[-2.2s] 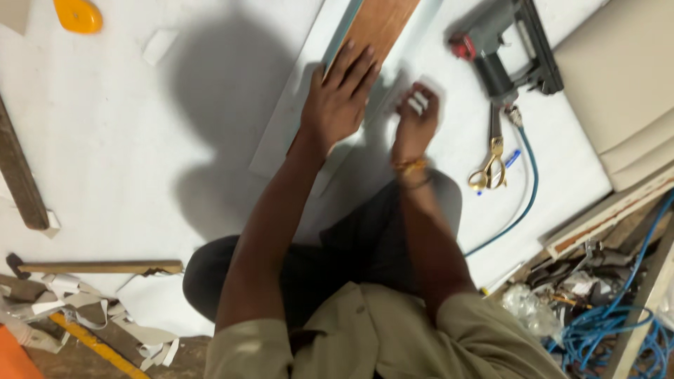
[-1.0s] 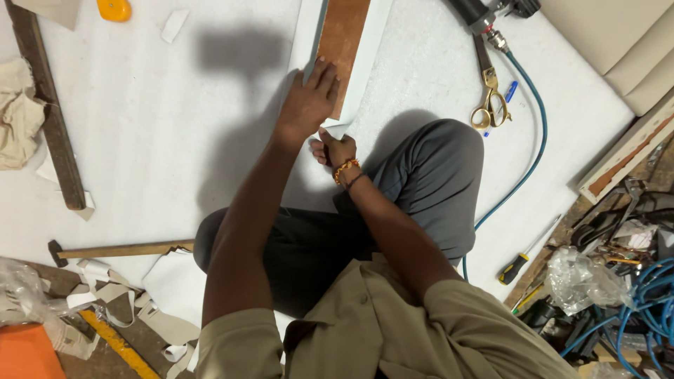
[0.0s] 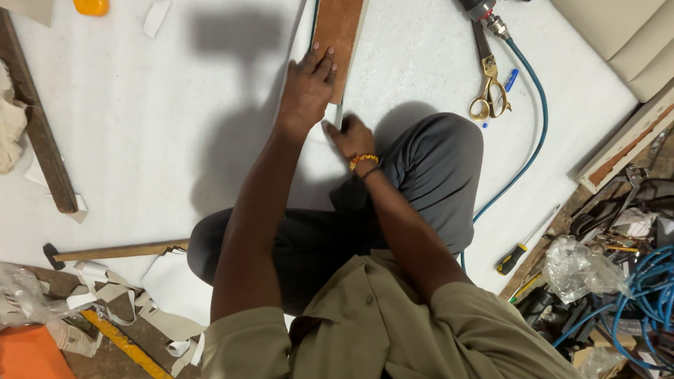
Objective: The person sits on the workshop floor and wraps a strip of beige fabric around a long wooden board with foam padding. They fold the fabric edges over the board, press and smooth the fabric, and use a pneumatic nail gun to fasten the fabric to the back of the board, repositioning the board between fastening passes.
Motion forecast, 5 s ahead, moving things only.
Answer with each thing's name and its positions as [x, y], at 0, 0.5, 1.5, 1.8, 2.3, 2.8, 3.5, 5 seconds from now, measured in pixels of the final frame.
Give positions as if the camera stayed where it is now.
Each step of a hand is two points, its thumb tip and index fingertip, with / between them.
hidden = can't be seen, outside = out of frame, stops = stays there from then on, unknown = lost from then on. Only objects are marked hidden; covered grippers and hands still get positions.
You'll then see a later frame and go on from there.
long wooden board with foam padding: [338, 23] [338, 19] [343, 22] [338, 26] [342, 32] [342, 32] [348, 30] [355, 35]
beige fabric strip: [353, 44] [357, 43] [361, 45] [358, 50] [360, 57] [360, 59] [366, 60] [352, 68]
left hand: [320, 83]/[336, 58] [318, 78]/[334, 55] [328, 81]/[340, 65] [320, 80]/[340, 53] [325, 79]/[342, 56] [331, 84]/[344, 49] [350, 70]/[352, 51] [349, 85]/[358, 56]
right hand: [322, 119]/[337, 125] [332, 102]/[342, 115] [331, 103]/[342, 114] [333, 103]/[340, 114] [335, 103]/[339, 116] [337, 100]/[340, 111] [343, 112]/[354, 123] [338, 109]/[344, 112]

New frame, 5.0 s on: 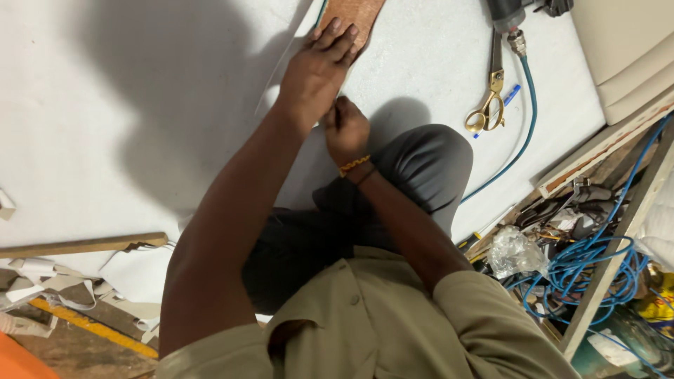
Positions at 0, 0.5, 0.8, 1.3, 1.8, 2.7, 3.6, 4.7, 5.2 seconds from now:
long wooden board with foam padding: [355, 13] [347, 35] [352, 24] outside outside outside outside outside outside
beige fabric strip: [351, 65] [340, 70] [330, 76] [341, 50] [344, 44] [346, 54] outside [316, 8] [319, 5]
gray and red pneumatic nail gun: [518, 13] outside outside outside [377, 97] [434, 58] [442, 70] stops
left hand: [342, 73]/[355, 40] [329, 80]/[336, 47] [329, 72]/[350, 37] [329, 63]/[353, 25] [342, 40]/[357, 23] [341, 37]/[356, 24] [345, 30]/[356, 14] [302, 55]/[296, 54] [321, 78]/[321, 62]
right hand: [329, 105]/[334, 107] [320, 97]/[323, 95] unknown

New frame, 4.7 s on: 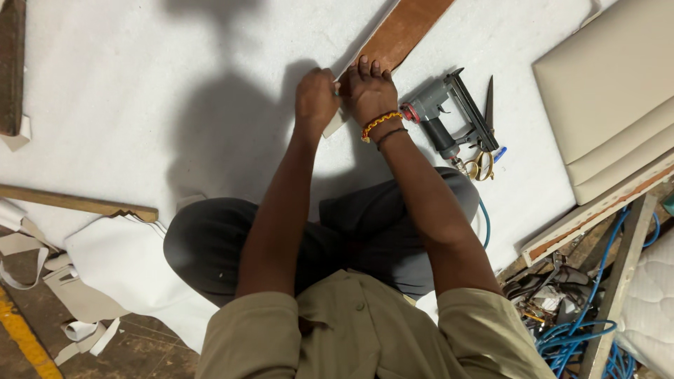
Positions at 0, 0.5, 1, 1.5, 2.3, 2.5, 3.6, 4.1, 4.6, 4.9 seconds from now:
long wooden board with foam padding: [405, 29] [401, 26] [402, 25] [407, 12] outside outside outside [348, 71] [363, 80] [360, 85]
beige fabric strip: [358, 53] [360, 52] [362, 57] [367, 47] [374, 33] [375, 29] [400, 35] [355, 85] [366, 89] [364, 99]
gray and red pneumatic nail gun: [448, 114] [448, 114] [448, 112] [459, 90] [370, 93] [387, 77] [503, 166] [504, 174] stops
left hand: [337, 85]/[333, 83] [348, 108]/[350, 95] [352, 112]/[351, 95] [354, 110]/[352, 90] [356, 114]/[353, 107] [355, 109]/[354, 96] [355, 96]/[347, 99] [302, 91]/[300, 82] [362, 91]/[384, 49] [361, 91]/[378, 59]
right hand: [337, 83]/[353, 60] [356, 99]/[357, 80] [411, 128]/[440, 100] [448, 113]/[469, 90] [390, 112]/[392, 98] [404, 100]/[409, 83] [478, 177]/[499, 171] [456, 129]/[465, 125] [356, 90]/[369, 103] [359, 103]/[356, 110]

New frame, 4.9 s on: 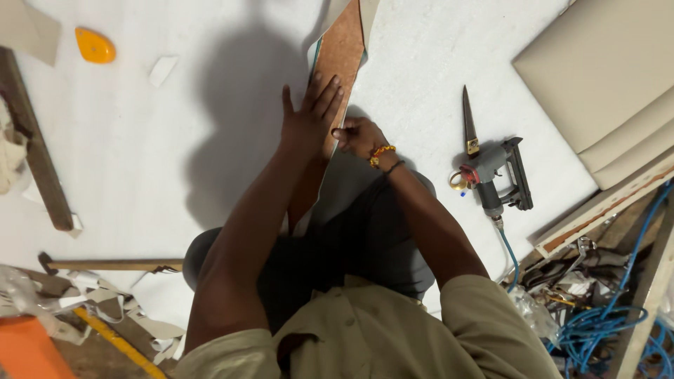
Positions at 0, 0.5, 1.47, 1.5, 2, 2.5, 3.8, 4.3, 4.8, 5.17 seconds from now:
long wooden board with foam padding: [329, 116] [334, 115] [334, 113] [335, 113] [325, 124] [322, 123] [338, 130] [341, 119] [337, 112] [338, 86]
beige fabric strip: [337, 126] [342, 134] [350, 129] [352, 129] [336, 130] [331, 136] [338, 154] [341, 154] [347, 122] [352, 86]
gray and red pneumatic nail gun: [496, 174] [496, 174] [496, 174] [496, 174] [496, 174] [496, 174] [396, 138] [395, 137] [515, 128] [507, 189]
left hand: [332, 120]/[339, 87] [340, 140]/[344, 104] [340, 134]/[347, 99] [341, 136]/[347, 99] [340, 145]/[345, 92] [348, 151]/[346, 90] [348, 134]/[362, 94] [351, 139]/[366, 97] [348, 140]/[363, 99] [349, 128]/[351, 90]
right hand: [332, 131]/[334, 135] [340, 151]/[345, 150] [344, 145]/[354, 152] [344, 146]/[352, 151] [334, 137]/[335, 149] [334, 128]/[340, 133] [401, 165]/[405, 156] [396, 161]/[396, 152] [486, 175]/[510, 151] [486, 214]/[505, 202]

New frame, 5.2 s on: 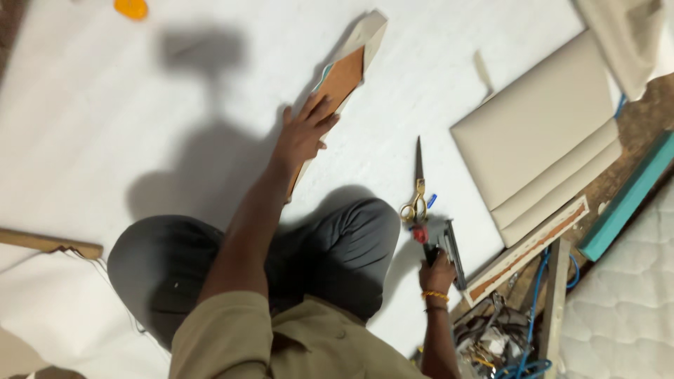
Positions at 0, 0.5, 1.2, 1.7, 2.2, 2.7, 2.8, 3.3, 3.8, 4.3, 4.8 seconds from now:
long wooden board with foam padding: [324, 111] [308, 123] [327, 118] [328, 245] [270, 229] [260, 227] [263, 227] [269, 219] [276, 227] [267, 222] [265, 219]
beige fabric strip: [335, 114] [320, 130] [295, 147] [321, 234] [267, 222] [257, 227] [259, 229] [258, 218] [274, 226] [259, 222] [256, 218]
gray and red pneumatic nail gun: [437, 244] [430, 240] [431, 255] [431, 261] stops
left hand: [324, 149]/[334, 117] [292, 166]/[270, 159] [315, 151]/[287, 107] [303, 279]/[284, 257] [260, 292]/[243, 262] [270, 209]/[268, 180] [275, 213]/[268, 180] [285, 200]/[282, 149] [296, 202]/[297, 166] [249, 192]/[276, 214] [257, 175]/[275, 179]
right hand: [422, 260]/[437, 248] [419, 257]/[433, 249] [440, 294]/[445, 285] [409, 261]/[399, 249] [286, 191]/[295, 173] [275, 209]/[281, 188] [277, 211]/[281, 190] [279, 211]/[293, 189] [327, 163]/[323, 170] [284, 209]/[290, 203] [295, 179]/[288, 172]

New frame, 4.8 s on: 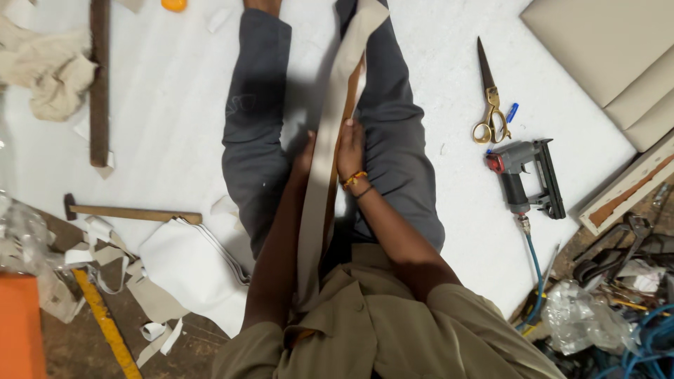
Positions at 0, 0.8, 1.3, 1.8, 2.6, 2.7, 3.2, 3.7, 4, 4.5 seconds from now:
long wooden board with foam padding: [330, 168] [333, 173] [334, 168] [319, 185] [320, 209] [324, 214] [330, 225] [334, 240] [332, 250] [335, 239]
beige fabric strip: [321, 168] [334, 173] [335, 168] [311, 180] [313, 196] [312, 198] [324, 218] [323, 237] [323, 248] [329, 235]
left hand: [313, 125]/[332, 128] [332, 156]/[323, 130] [346, 170]/[322, 136] [322, 202]/[310, 152] [304, 208]/[299, 204] [308, 211]/[302, 206] [320, 228]/[311, 224] [344, 236]/[332, 228] [353, 256]/[339, 242] [347, 235]/[336, 227]
right hand: [349, 118]/[343, 117] [350, 131]/[349, 127] [334, 125]/[348, 140] [333, 167]/[311, 145] [316, 195]/[305, 185] [316, 199]/[303, 189] [327, 225]/[323, 212] [356, 225]/[346, 214] [352, 258]/[350, 232] [357, 233]/[349, 220]

